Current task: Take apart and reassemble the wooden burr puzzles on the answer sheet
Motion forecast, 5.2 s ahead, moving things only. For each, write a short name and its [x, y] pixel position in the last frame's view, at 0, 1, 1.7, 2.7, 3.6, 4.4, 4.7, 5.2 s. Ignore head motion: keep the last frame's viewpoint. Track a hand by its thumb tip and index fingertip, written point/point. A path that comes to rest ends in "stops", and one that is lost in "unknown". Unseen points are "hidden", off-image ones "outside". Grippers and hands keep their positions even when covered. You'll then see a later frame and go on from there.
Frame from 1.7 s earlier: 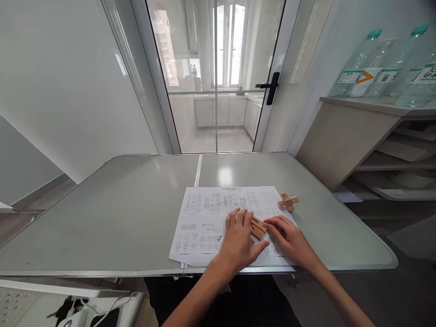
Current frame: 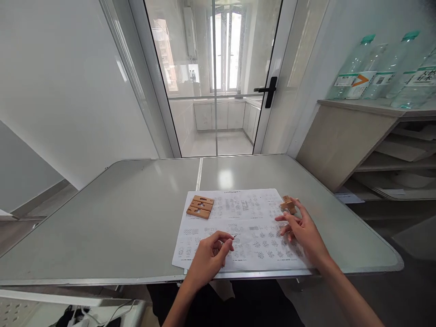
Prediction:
light notched wooden block: [288, 205] [228, 242] [229, 242] [228, 240] [223, 252] [219, 258] stops
light notched wooden block: [288, 205] [229, 243] [230, 244] [228, 241] [226, 249] [224, 252] stops
light notched wooden block: [288, 205] [228, 240] [229, 241] [229, 240] [229, 249] [228, 256] stops
left hand: [234, 239]/[235, 244] [241, 260]/[232, 232] [242, 258]/[234, 232] [233, 249]/[230, 225] [235, 258]/[228, 250] [229, 271]/[227, 251] [224, 270]/[227, 252] [224, 266]/[224, 253]
right hand: [284, 211]/[290, 199] [239, 235]/[235, 245] [239, 239]/[239, 245] [237, 246]/[228, 245] [229, 263]/[227, 270] [234, 263]/[224, 272] [236, 260]/[226, 274] [234, 259]/[224, 274]

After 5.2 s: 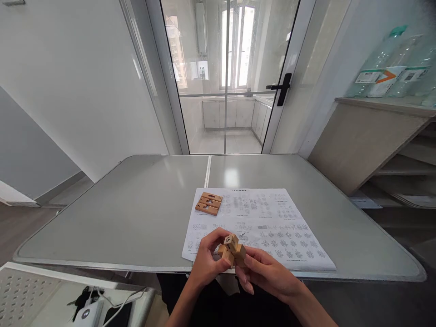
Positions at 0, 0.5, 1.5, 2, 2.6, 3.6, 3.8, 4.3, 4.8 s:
light notched wooden block: [227, 253] [217, 232] [203, 216] stops
light notched wooden block: [232, 245] [241, 240] [237, 227] [229, 241] [203, 238] [198, 222] stops
light notched wooden block: [236, 251] [245, 245] [240, 233] [232, 244] [228, 226] [211, 217] stops
left hand: [234, 259]/[233, 247] [214, 235]/[221, 228] [239, 249]/[230, 219] [239, 254]/[229, 231] [214, 241]/[199, 227] [190, 231]/[176, 244] stops
right hand: [243, 254]/[233, 266] [253, 249]/[242, 256] [246, 238]/[242, 242] [243, 253]/[237, 247] [235, 232]/[234, 232] [261, 227]/[259, 233] [259, 229]/[257, 234] stops

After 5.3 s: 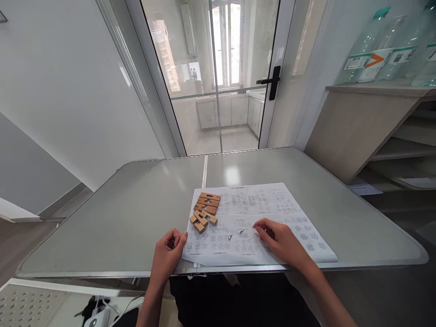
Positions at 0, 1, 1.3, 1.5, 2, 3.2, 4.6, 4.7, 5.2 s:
light notched wooden block: [209, 217] [209, 217] [209, 217] [209, 217] [209, 217] [209, 217] [198, 214] stops
left hand: [187, 233]/[174, 247] [188, 233]/[174, 247] [189, 233]/[175, 247] [188, 233]/[175, 247] [188, 233]/[175, 248] [214, 212]/[205, 198] [231, 206]/[216, 192] [232, 206]/[216, 192] [236, 207]/[218, 195]

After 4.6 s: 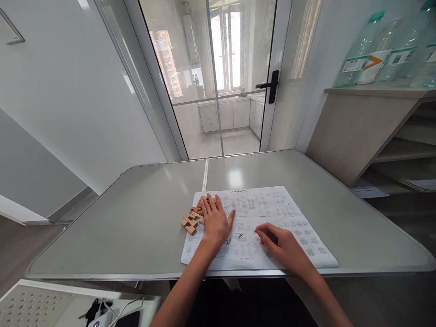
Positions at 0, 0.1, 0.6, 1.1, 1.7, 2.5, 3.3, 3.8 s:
dark flat wooden piece with side notch: [202, 209] [203, 209] [204, 209] [205, 210] [232, 220] [234, 231] [226, 228] [224, 228]
dark flat wooden piece with closed slot: hidden hidden [210, 200] [214, 200] [252, 221] [255, 224] stops
left hand: [232, 210]/[216, 196] [232, 210]/[216, 196] [236, 211]/[218, 199] [238, 213]/[225, 200] [255, 245]/[260, 223] [246, 245]/[240, 212] [227, 234]/[226, 227] [223, 233]/[221, 242]
right hand: [258, 232]/[256, 236] [258, 232]/[256, 237] [258, 233]/[256, 237] [258, 232]/[256, 237] [258, 232]/[256, 237] [260, 232]/[258, 229] [261, 234]/[259, 226] [260, 232]/[262, 230]

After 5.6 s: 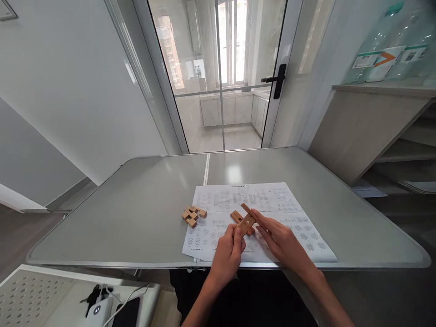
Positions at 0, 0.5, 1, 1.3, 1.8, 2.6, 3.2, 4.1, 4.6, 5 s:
dark flat wooden piece with side notch: [246, 223] [243, 227] [243, 224] [243, 223] [241, 223] [241, 223] [225, 217] [230, 216] [230, 216] [232, 219]
dark flat wooden piece with cross notch: [242, 223] [242, 223] [242, 223] [242, 223] [242, 223] [242, 223] [243, 219] [251, 214] [246, 225] [247, 226]
dark flat wooden piece with closed slot: [251, 214] [250, 217] [240, 225] [239, 225] [239, 227] [237, 229] [225, 224] [229, 223] stops
left hand: [241, 228]/[246, 237] [240, 231]/[245, 239] [239, 229]/[243, 240] [237, 229]/[240, 240] [236, 230]/[238, 242] [236, 230]/[241, 241] [223, 225]/[229, 235] [228, 225]/[233, 232] [227, 225]/[233, 234] [228, 227]/[234, 236]
right hand: [261, 228]/[251, 209] [260, 232]/[251, 212] [253, 238]/[242, 219] [250, 240]/[239, 223] [249, 240]/[244, 238] [248, 243]/[241, 238] [249, 231]/[246, 222] [254, 219]/[256, 225] [254, 233]/[252, 240] [254, 240]/[254, 245]

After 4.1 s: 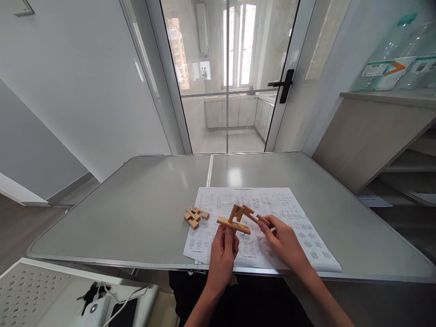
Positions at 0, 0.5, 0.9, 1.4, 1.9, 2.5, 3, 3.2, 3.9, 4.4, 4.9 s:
dark flat wooden piece with side notch: [234, 218] [235, 218] [237, 222] [245, 229] [251, 229] [283, 203] [289, 205] stops
dark flat wooden piece with cross notch: [255, 217] [251, 229] [253, 230] [248, 237] [251, 236] [283, 206] [289, 206] stops
dark flat wooden piece with closed slot: [234, 225] [233, 226] [235, 227] [247, 235] [253, 235] [286, 203] [290, 204] stops
left hand: [232, 227]/[236, 234] [231, 227]/[237, 236] [233, 229]/[238, 239] [245, 242]/[243, 254] unknown
right hand: [259, 223]/[259, 229] [259, 237]/[257, 244] [259, 244]/[259, 250] [250, 247]/[247, 253] [254, 248]/[249, 251] [276, 201]/[276, 206] [272, 213]/[270, 216] [272, 228]/[269, 234] [264, 234]/[263, 241] stops

